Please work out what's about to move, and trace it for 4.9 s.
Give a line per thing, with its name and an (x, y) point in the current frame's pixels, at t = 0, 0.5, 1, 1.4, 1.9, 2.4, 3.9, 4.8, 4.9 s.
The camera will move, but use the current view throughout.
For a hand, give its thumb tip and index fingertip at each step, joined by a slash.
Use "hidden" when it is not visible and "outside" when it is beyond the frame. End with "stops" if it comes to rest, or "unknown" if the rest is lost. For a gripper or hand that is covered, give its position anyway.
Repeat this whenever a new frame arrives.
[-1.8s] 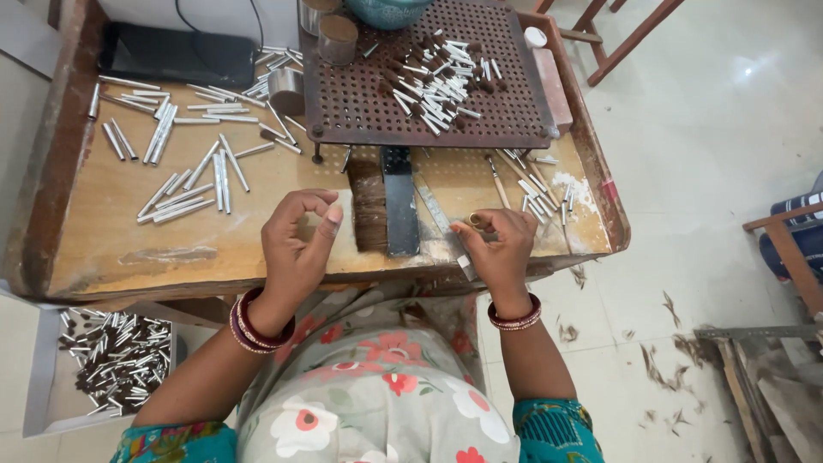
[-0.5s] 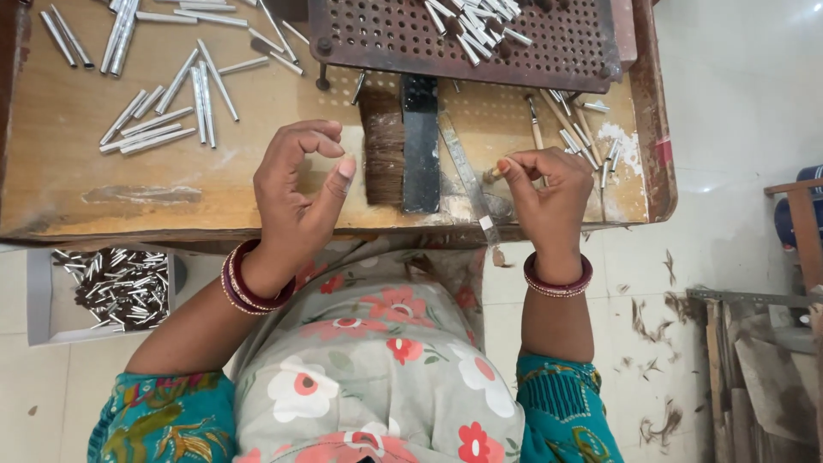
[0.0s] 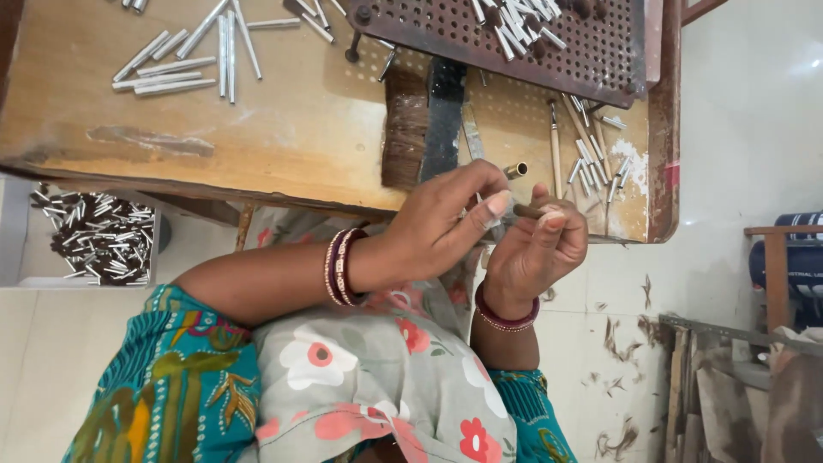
silver metal ferrule: hidden hidden hidden hidden (454, 118) (486, 226) (473, 239) (507, 204) (490, 201)
tuft of brown bristles: (527, 211) hidden hidden hidden hidden (507, 232) (501, 243) hidden hidden
left hand: (499, 200)/(498, 186) (503, 215)/(491, 215) (366, 62)/(373, 36) outside (437, 130)/(447, 119) (469, 237)/(477, 220) (461, 241)/(468, 229) (380, 138)/(391, 122) (421, 173)/(430, 158)
right hand: (558, 220)/(547, 215) (507, 232)/(513, 212) (549, 226)/(555, 217) (557, 222)/(558, 215) (539, 232)/(533, 221) (528, 237)/(519, 223) (494, 286)/(517, 220) (518, 223)/(521, 212) (496, 217)/(504, 207)

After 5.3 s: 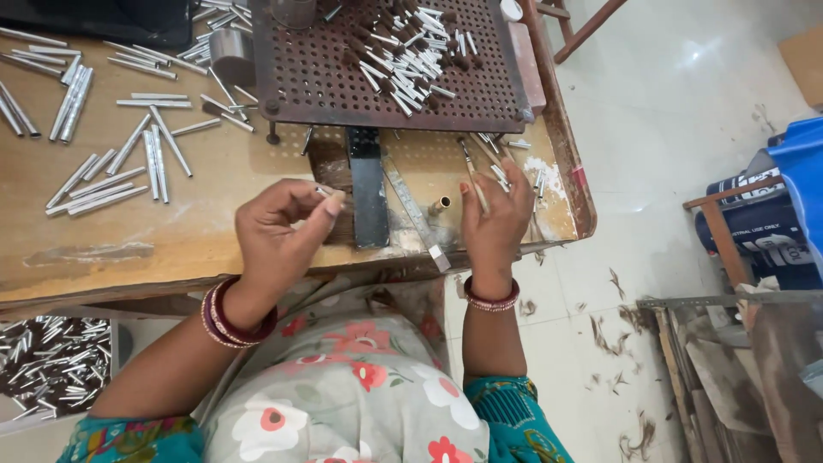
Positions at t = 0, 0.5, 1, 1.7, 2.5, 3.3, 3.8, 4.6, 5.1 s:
silver metal ferrule: (321, 193) (307, 181) (338, 200) (365, 219) (388, 261) (398, 255) (457, 271) (463, 220) hidden
tuft of brown bristles: hidden hidden hidden (359, 209) hidden (397, 239) (453, 254) (451, 204) hidden
thin wooden-handled tool: (476, 183) (473, 177) (389, 240) (460, 178) stops
left hand: (335, 203)/(331, 203) (315, 188)/(317, 189) (332, 204)/(337, 205) (366, 228)/(365, 231) (367, 236)/(373, 245) (397, 266)/(398, 276) (408, 313)/(412, 280) (405, 305)/(391, 301) (276, 185)/(267, 171)
right hand: (459, 187)/(470, 179) (475, 202)/(479, 200) (402, 247)/(409, 244) (423, 227)/(431, 206) (393, 270)/(400, 258) (392, 305)/(410, 295) (460, 280)/(463, 273) (475, 221)/(477, 215) (493, 163)/(503, 149)

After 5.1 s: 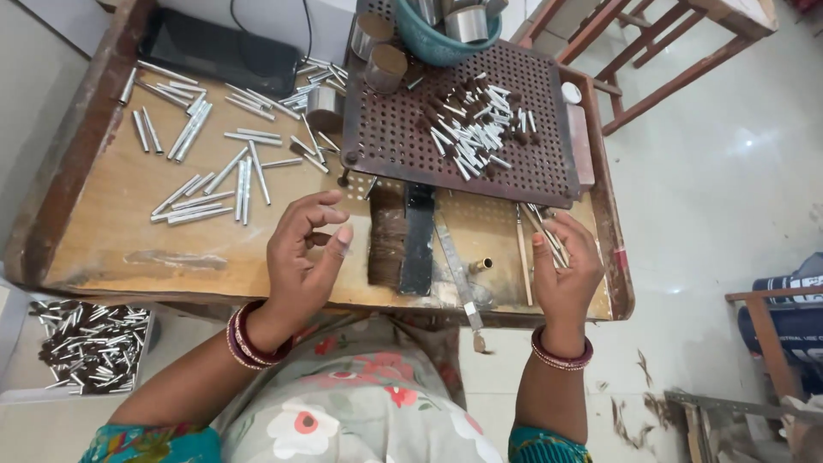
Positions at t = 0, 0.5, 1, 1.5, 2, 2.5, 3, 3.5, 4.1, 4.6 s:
left hand: (345, 230)/(340, 217) (342, 213)/(333, 208) (383, 263)/(374, 198) (386, 265)/(355, 210) (369, 268)/(370, 238) (383, 264)/(374, 258) (415, 269)/(400, 269) (421, 292)/(412, 301) (450, 309)/(438, 314) (474, 273)/(499, 220)
right hand: (538, 234)/(549, 222) (507, 219)/(517, 221) (487, 255)/(505, 253) (401, 284)/(411, 273) (391, 258)/(393, 258) (395, 254)/(406, 252) (431, 272)/(444, 265) (442, 308)/(449, 303) (449, 315)/(457, 303) (498, 259)/(497, 260)

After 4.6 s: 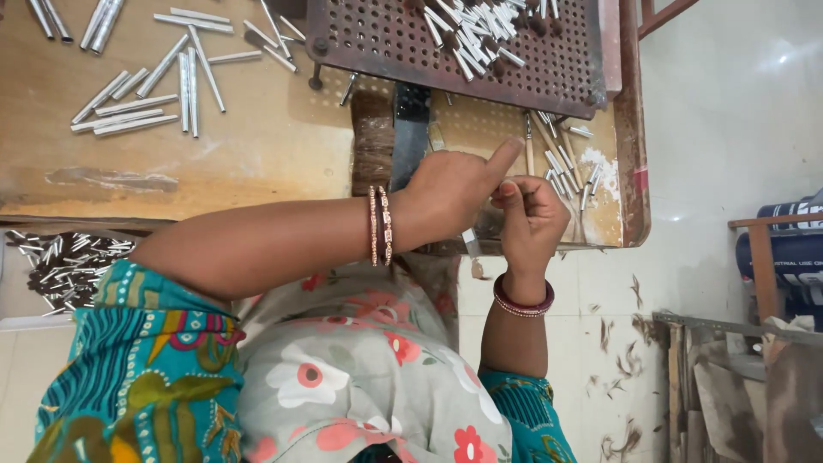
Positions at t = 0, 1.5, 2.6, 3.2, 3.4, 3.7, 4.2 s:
small brass cylinder mould: (483, 180) (483, 180) (502, 168) (487, 177) stops
tuft of brown bristles: hidden (494, 186) (508, 161) (501, 169) stops
left hand: (481, 199)/(512, 137) (369, 212)/(380, 91) (408, 177)/(387, 174) (455, 334)/(502, 315) (459, 324)/(491, 316) (463, 225)/(457, 67) (450, 218)/(446, 203)
right hand: (508, 183)/(507, 184) (564, 186)/(567, 184) (469, 168)/(498, 149) (434, 331)/(404, 272) (441, 326)/(480, 231) (593, 212)/(605, 151) (547, 140)/(538, 131)

